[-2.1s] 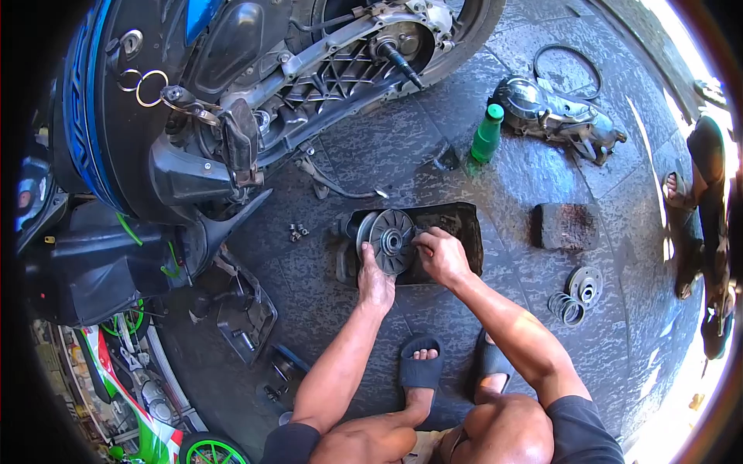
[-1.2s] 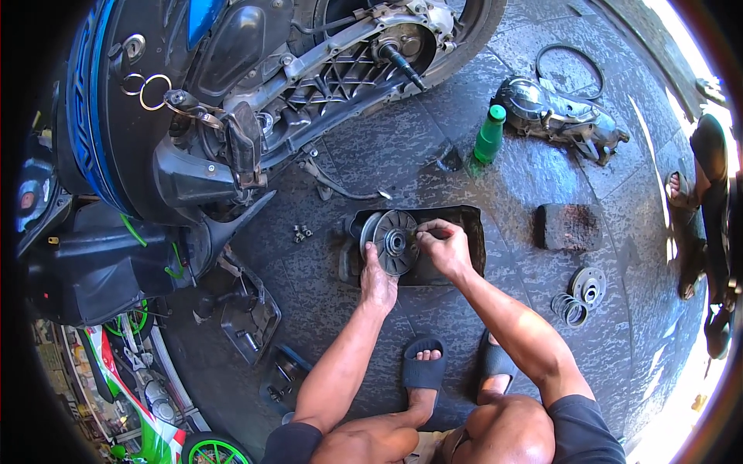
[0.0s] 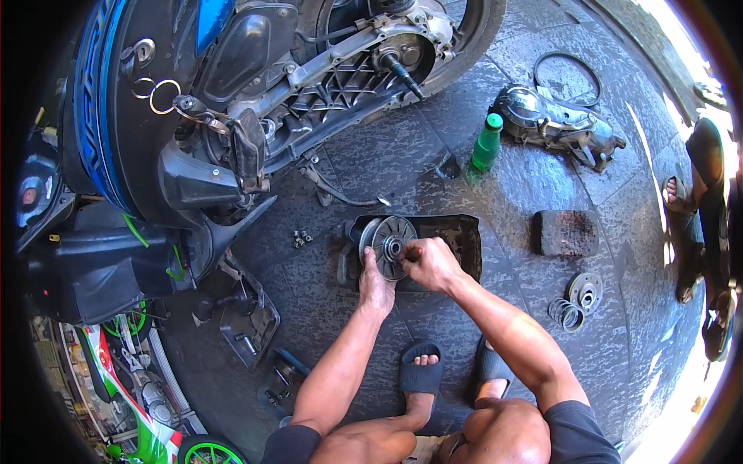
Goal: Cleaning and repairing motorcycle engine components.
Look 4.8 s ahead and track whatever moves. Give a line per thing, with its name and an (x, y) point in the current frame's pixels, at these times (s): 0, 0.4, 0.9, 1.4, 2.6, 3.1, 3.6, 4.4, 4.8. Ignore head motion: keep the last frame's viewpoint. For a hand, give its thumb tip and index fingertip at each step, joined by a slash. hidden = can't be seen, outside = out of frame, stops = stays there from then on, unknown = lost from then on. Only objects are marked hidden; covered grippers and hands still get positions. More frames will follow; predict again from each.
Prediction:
small red-handled brush: (405, 255) (419, 244) (466, 252) (458, 232) stops
green plastic bottle: (485, 145) (485, 145) (485, 145) (485, 145) (501, 302) (490, 310) (485, 280) (544, 285) (526, 271)
left hand: (364, 248)/(384, 240) (364, 248)/(383, 241) (377, 245)/(385, 239) (357, 242)/(373, 235) (417, 247)/(408, 240) (365, 235)/(385, 235) (365, 244)/(381, 239) (368, 246)/(375, 242) (370, 243)/(381, 241)
right hand: (408, 262)/(406, 255) (415, 248)/(414, 245) (459, 254)/(465, 253) (503, 151)/(464, 169) (505, 289)/(518, 260) (465, 309)/(492, 272) (504, 267)/(499, 251) (550, 271)/(557, 273) (566, 256)/(540, 244)

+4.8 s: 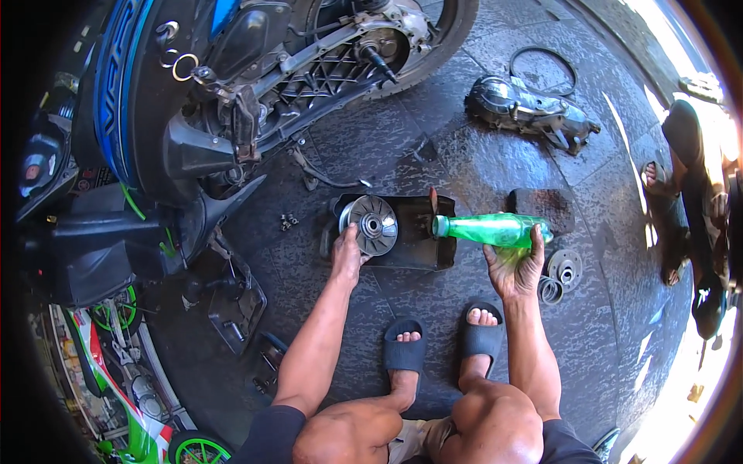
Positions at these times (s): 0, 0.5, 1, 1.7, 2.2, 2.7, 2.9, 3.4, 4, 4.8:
round metal pulley assembly: (369, 225) (377, 225) (388, 221) (384, 223) (384, 223) (384, 223) (384, 223) (384, 223) (393, 219) (393, 221)
green plastic bottle: (496, 230) (486, 230) (503, 241) (502, 243) (505, 246) (495, 249) (496, 251) (503, 236) (476, 235) (513, 245)
left hand: (353, 222)/(364, 221) (367, 225)/(372, 225) (395, 231)/(389, 221) (447, 270)/(446, 256) (457, 278)/(454, 267) (463, 288)/(460, 271) (472, 292)/(464, 271) (383, 245)/(372, 229) (391, 236)/(384, 224) (393, 239)/(380, 223)
right hand: (539, 225)/(514, 216) (535, 219)/(505, 213) (546, 224)/(511, 217) (551, 228)/(512, 219) (558, 234)/(517, 221) (535, 233)/(498, 228) (534, 235)/(498, 231) (531, 240)/(527, 226) (487, 243)/(490, 230) (535, 246)/(527, 242)

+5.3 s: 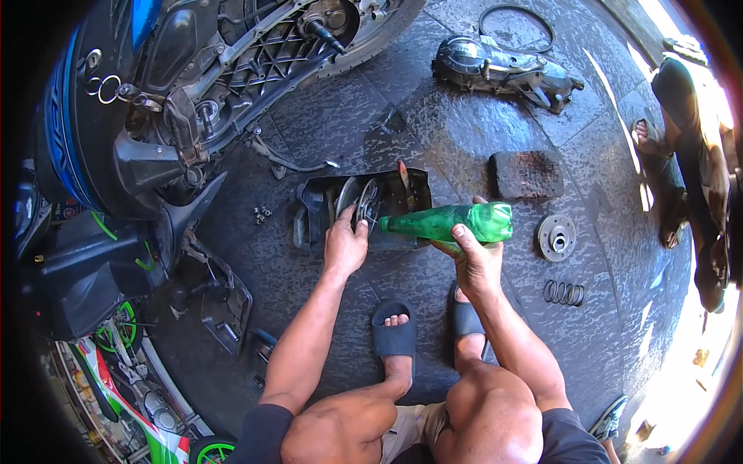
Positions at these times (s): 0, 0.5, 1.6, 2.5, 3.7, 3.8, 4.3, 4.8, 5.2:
green plastic bottle: (453, 224) (428, 228) (427, 221) (448, 208) (429, 230) (433, 224) (432, 228) (433, 234) (445, 219)
left hand: (360, 220)/(349, 203) (317, 199)/(340, 195) (316, 198)/(339, 201) (339, 204)/(341, 202) (331, 205)/(337, 204) stops
right hand: (456, 226)/(468, 205) (409, 245)/(431, 206) (404, 242)/(422, 202) (430, 221)/(451, 191) (412, 250)/(423, 214) (413, 245)/(426, 211) (416, 240)/(430, 208) (415, 250)/(430, 216) (425, 231)/(441, 204)

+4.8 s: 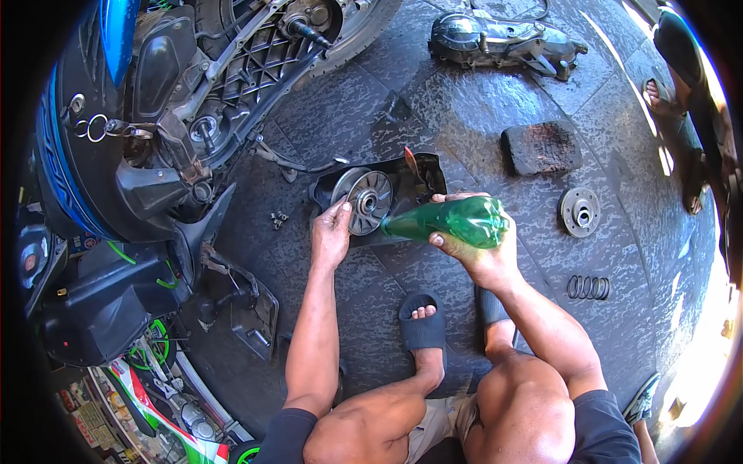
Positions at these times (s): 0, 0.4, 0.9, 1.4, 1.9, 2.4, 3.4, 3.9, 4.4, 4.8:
green plastic bottle: (449, 222) (460, 205) (454, 216) (449, 220) (449, 215) (467, 196) (471, 190) (476, 183) (533, 224) (500, 197)
right hand: (432, 240)/(445, 202) (441, 219)/(455, 189) (438, 230)/(450, 198) (435, 235)/(446, 201) (432, 232)/(442, 208) (449, 208)/(462, 182) (454, 201)/(471, 172) (512, 176)/(496, 161) (554, 218)/(553, 216) (518, 204)/(522, 173)

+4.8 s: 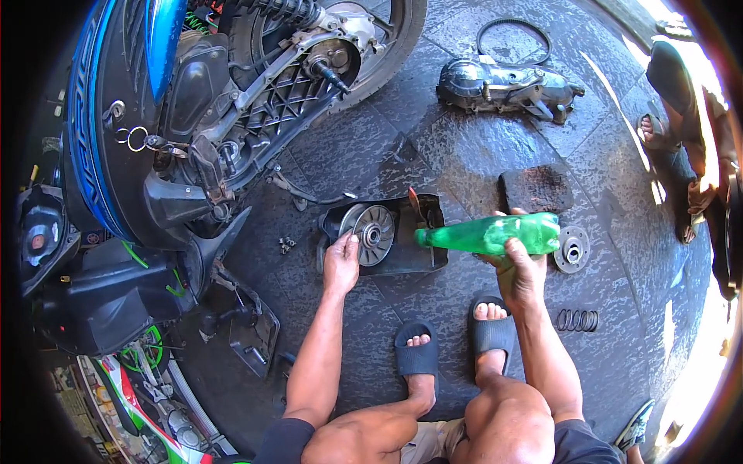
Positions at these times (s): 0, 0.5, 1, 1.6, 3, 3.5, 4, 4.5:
green plastic bottle: (492, 235) (457, 227) (426, 212) (466, 227) (440, 281) (430, 291) (436, 300) (424, 293)
metal coil spring: (577, 320) (577, 320) (577, 320) (577, 320) (577, 320) (570, 318) (595, 286) (570, 164)
left hand: (354, 236)/(350, 229) (354, 235)/(350, 229) (355, 239)/(351, 231) (381, 244)/(374, 235) (468, 311)/(457, 282) (452, 309)/(436, 284) (456, 308)/(443, 283) (446, 300)/(431, 277)
right hand: (507, 242)/(514, 213) (443, 240)/(457, 209) (414, 224)/(426, 198) (498, 215)/(480, 212) (484, 307)/(482, 293) (563, 335)/(578, 304) (593, 276)/(604, 265) (592, 212)/(594, 207)

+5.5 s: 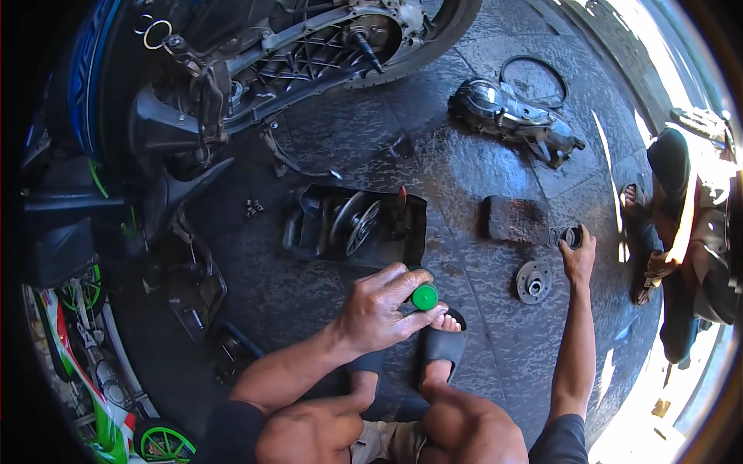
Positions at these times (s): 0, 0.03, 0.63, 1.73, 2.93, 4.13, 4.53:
green plastic bottle: (416, 297) (413, 297) (434, 289) (448, 252) (413, 248) (429, 247) (388, 245)
left hand: (438, 306)/(428, 281) (437, 307)/(427, 281) (445, 290)/(421, 282) (351, 237)/(341, 224) (328, 226)/(324, 220) (338, 238)/(344, 228) (318, 232)/(326, 218)
right hand: (561, 242)/(580, 224) (561, 241)/(580, 223) (444, 332)/(419, 313) (443, 256)/(459, 238) (393, 256)/(412, 234) (407, 262)/(432, 224) (369, 262)/(387, 222)

